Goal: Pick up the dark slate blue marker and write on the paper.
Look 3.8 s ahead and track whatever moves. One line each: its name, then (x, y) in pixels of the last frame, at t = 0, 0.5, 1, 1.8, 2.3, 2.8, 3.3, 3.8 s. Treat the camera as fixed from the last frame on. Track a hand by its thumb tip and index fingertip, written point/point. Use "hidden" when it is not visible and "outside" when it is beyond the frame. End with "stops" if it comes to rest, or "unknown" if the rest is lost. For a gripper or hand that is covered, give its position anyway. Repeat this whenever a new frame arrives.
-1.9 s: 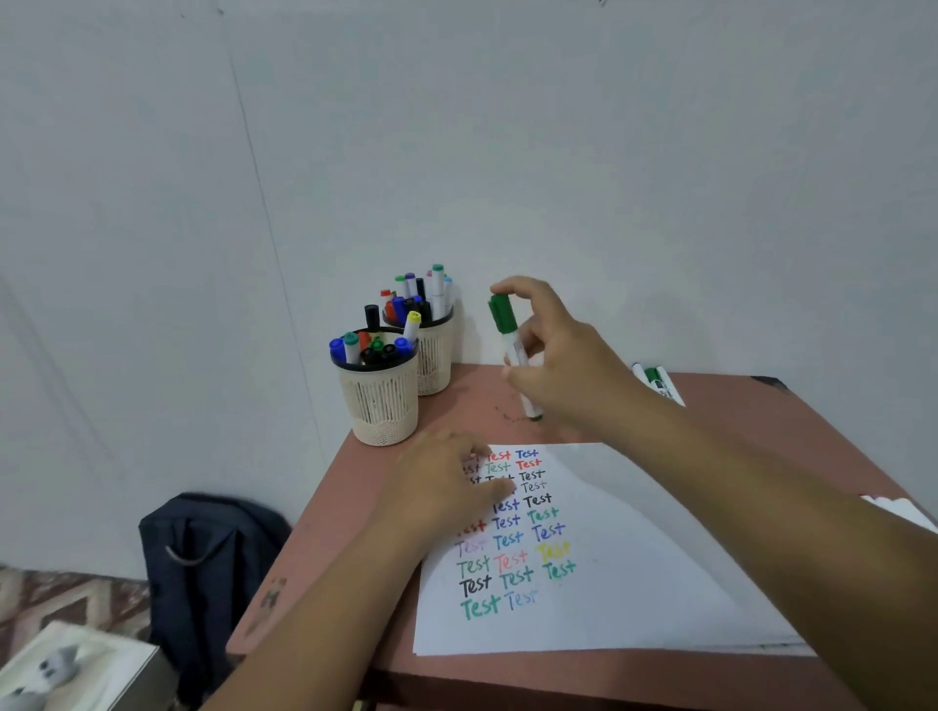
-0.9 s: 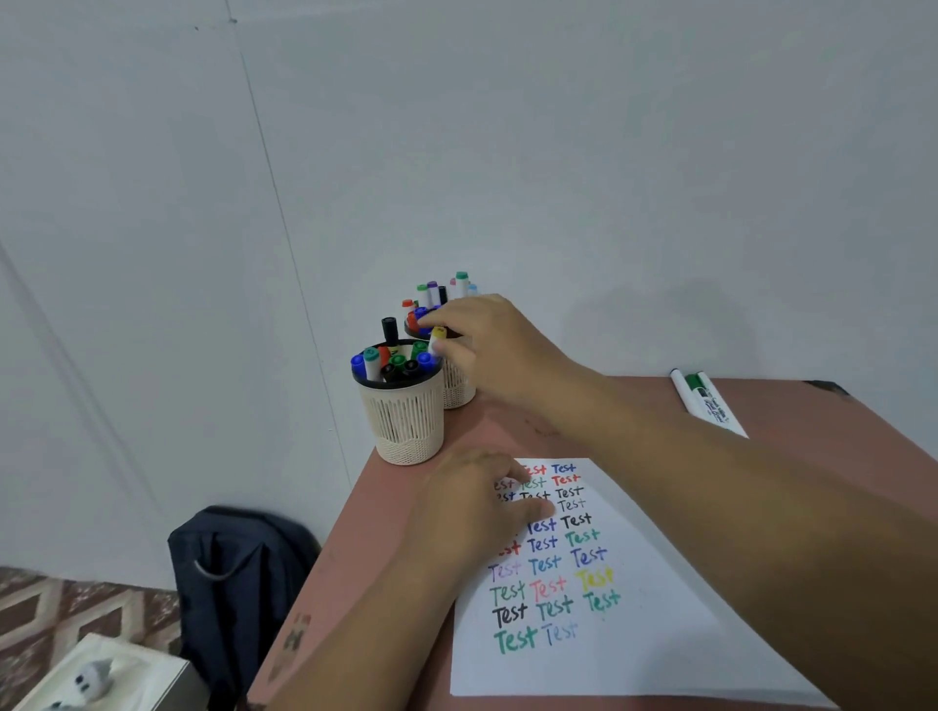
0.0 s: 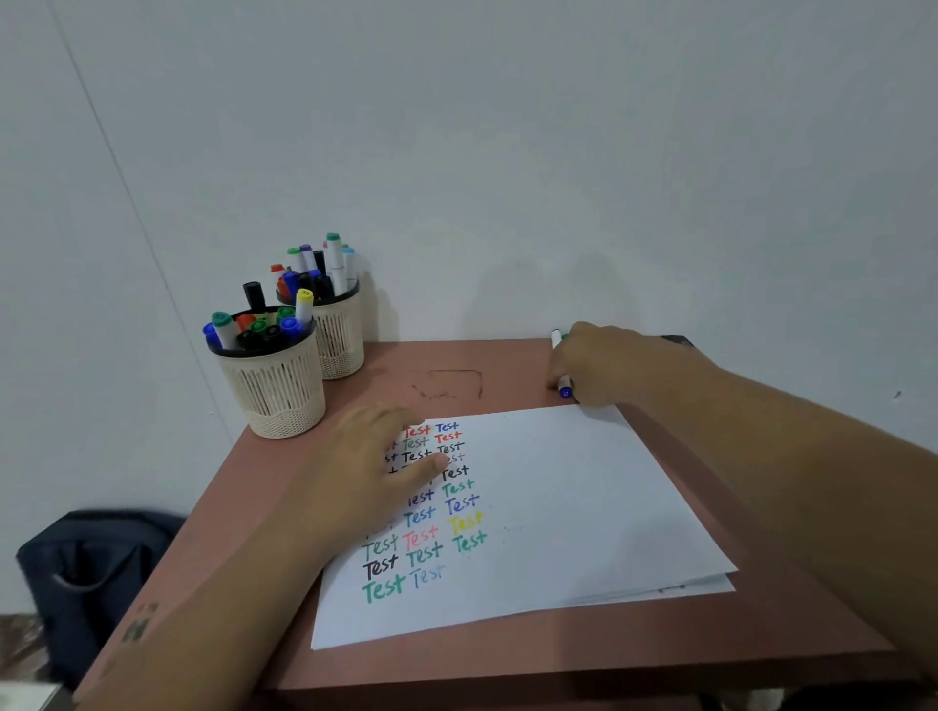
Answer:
white marker with blue ends: (560, 367) (483, 373) (441, 381) (527, 463) (521, 494) (526, 487) (531, 486) (538, 481)
left hand: (444, 454)/(422, 410) (436, 447)/(420, 397) (409, 421)/(408, 432) (430, 448)/(422, 430) (429, 453)/(419, 438) (428, 453)/(420, 449) stops
right hand: (583, 381)/(558, 397) (499, 376)/(497, 364) (465, 372)/(467, 357) (474, 504)/(492, 495) (463, 529)/(487, 527) (464, 518)/(483, 519) (470, 519)/(490, 520) (477, 509)/(496, 512)

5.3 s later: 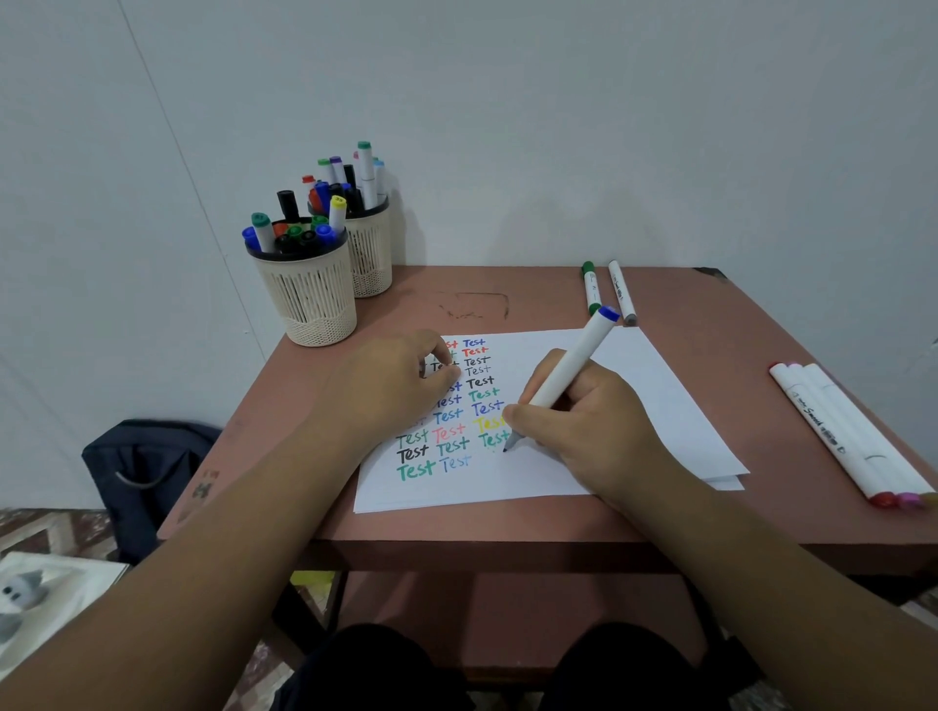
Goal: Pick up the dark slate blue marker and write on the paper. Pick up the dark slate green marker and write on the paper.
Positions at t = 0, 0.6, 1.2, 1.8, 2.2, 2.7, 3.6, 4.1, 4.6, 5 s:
white marker with blue ends: (563, 377) (574, 377) (549, 372) (538, 378) (529, 369) (564, 335) (660, 324) outside (913, 429) (919, 430)
left hand: (457, 366)/(444, 365) (449, 368)/(460, 331) (456, 374)/(469, 355) (461, 378)/(473, 362) (457, 361)/(472, 355) (480, 382)/(460, 342) (542, 374)/(522, 337) (840, 447)/(798, 388) (885, 468)/(823, 414) (872, 462)/(809, 407)
right hand: (506, 406)/(525, 407) (521, 380)/(519, 362) (527, 376)/(537, 366) (518, 383)/(526, 375) (518, 381)/(517, 362) (565, 333)/(560, 324) (670, 348)/(658, 323) (927, 383)/(892, 393) (897, 443)/(887, 464) (877, 428)/(866, 434)

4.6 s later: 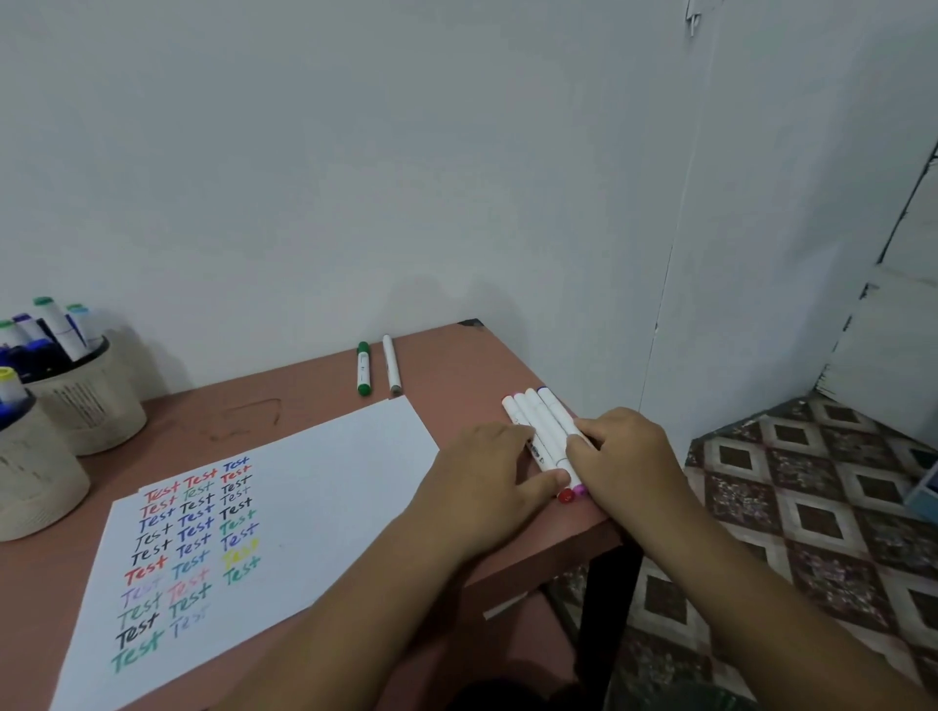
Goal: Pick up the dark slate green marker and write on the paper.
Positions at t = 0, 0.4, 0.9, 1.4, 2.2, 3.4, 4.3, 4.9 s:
white marker with blue ends: (573, 431) (573, 432) hidden hidden (553, 444) stops
white marker with green cap: (363, 368) (363, 368) (363, 368) (360, 373) (193, 418) (280, 502) stops
left hand: (562, 469)/(534, 433) (551, 469)/(520, 432) (457, 445)/(434, 408) (252, 468)/(241, 432) (170, 452)/(205, 445) (175, 552)/(183, 541) stops
right hand: (585, 439)/(587, 457) (567, 433)/(566, 438) (467, 372)/(452, 376) (380, 384)/(368, 387) (180, 408)/(174, 400) (235, 549)/(244, 533) (238, 546)/(246, 535) (242, 537)/(249, 531)

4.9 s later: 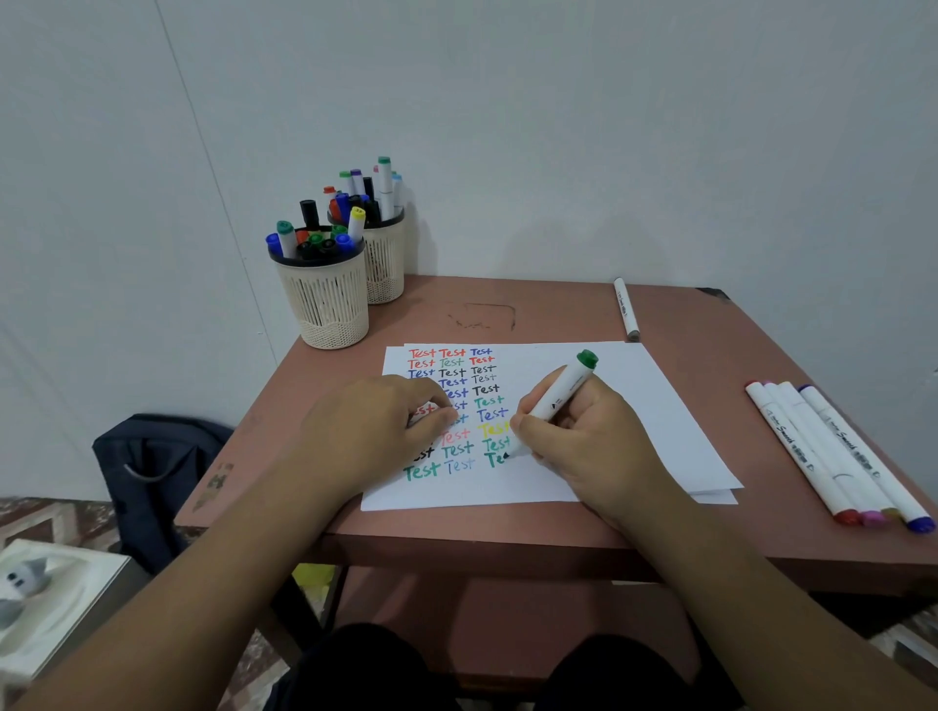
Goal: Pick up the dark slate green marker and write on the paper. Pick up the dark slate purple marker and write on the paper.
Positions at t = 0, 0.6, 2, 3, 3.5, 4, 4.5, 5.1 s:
white marker with green cap: (553, 400) (553, 401) (534, 396) (498, 423) (495, 417) (524, 323) (422, 174) (331, 179)
left hand: (451, 403)/(445, 400) (452, 402)/(446, 399) (430, 411)/(449, 333) (442, 423)/(481, 363) (455, 417)/(469, 375) (465, 400)/(449, 371) (407, 331)/(393, 311) (404, 334)/(394, 321)
right hand: (515, 417)/(525, 414) (513, 418)/(524, 416) (530, 403)/(512, 380) (496, 425)/(470, 406) (509, 418)/(481, 392) (546, 340)/(519, 321) (420, 190)/(407, 70) (327, 190)/(326, 118)

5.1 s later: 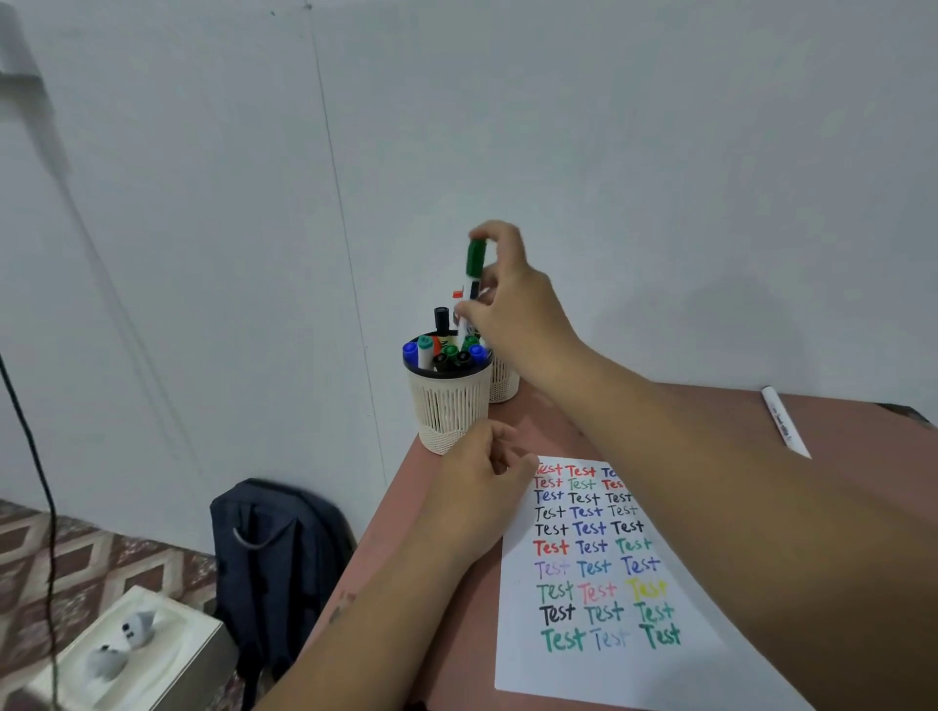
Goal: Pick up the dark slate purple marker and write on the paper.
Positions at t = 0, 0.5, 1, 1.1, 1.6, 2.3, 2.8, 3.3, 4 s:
white marker with green cap: (471, 293) (471, 338) stops
white marker with gray ends: (786, 422) (783, 425) (780, 427) (770, 430) (664, 417) (683, 445) (763, 557) (738, 585) (751, 576)
left hand: (532, 452)/(522, 437) (592, 496)/(576, 456) (611, 513)/(588, 452) (608, 509)/(581, 448) (586, 493)/(577, 425) (579, 488)/(560, 422) (585, 496)/(564, 478) stops
right hand: (465, 303)/(472, 238) (598, 365)/(564, 355) (806, 480)/(830, 466) (794, 463)/(803, 459) (687, 413)/(687, 406) (713, 436)/(703, 439) (688, 599)/(721, 566) (658, 638)/(688, 618) (667, 623)/(698, 605)

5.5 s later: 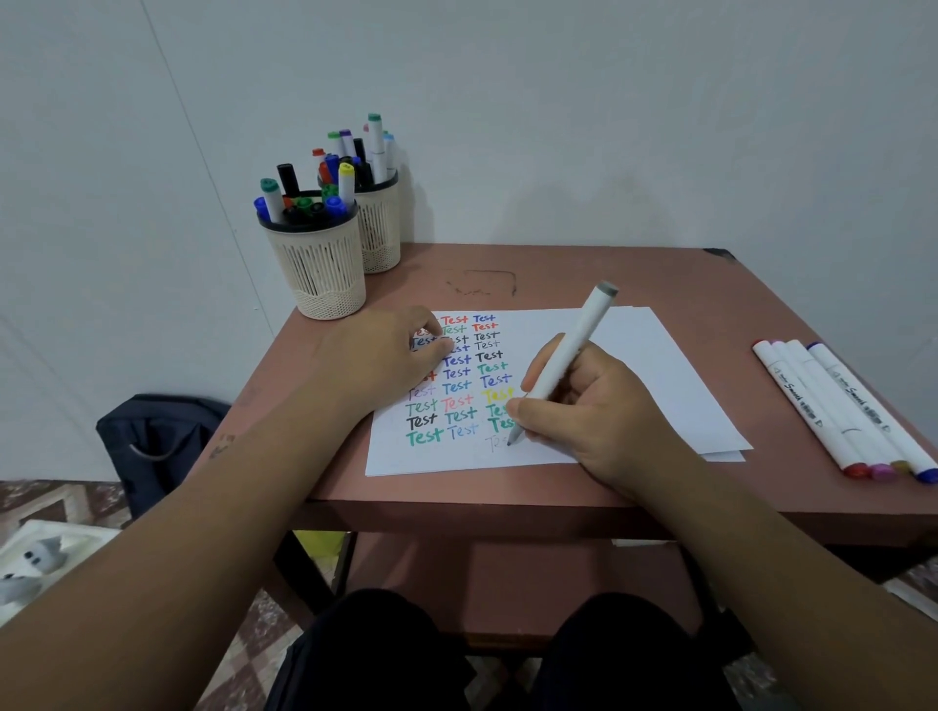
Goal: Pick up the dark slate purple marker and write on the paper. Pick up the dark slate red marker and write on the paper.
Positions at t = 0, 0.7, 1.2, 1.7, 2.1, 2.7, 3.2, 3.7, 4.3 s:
white marker with gray ends: (564, 359) (572, 356) (572, 356) (599, 339) (577, 351) (541, 364) (520, 359) (553, 313) (365, 71)
left hand: (450, 333)/(436, 329) (449, 334)/(435, 329) (451, 335)/(435, 330) (423, 334)/(452, 287) (453, 356)/(474, 289) (456, 358)/(487, 300) (467, 341)/(479, 319) (461, 337)/(451, 332) (418, 310)/(416, 316)
right hand: (509, 405)/(531, 391) (516, 398)/(539, 385) (510, 396)/(545, 391) (543, 359)/(548, 351) (552, 359)/(547, 344) (522, 374)/(514, 346) (548, 374)/(504, 338) (553, 335)/(544, 274) (366, 69)/outside

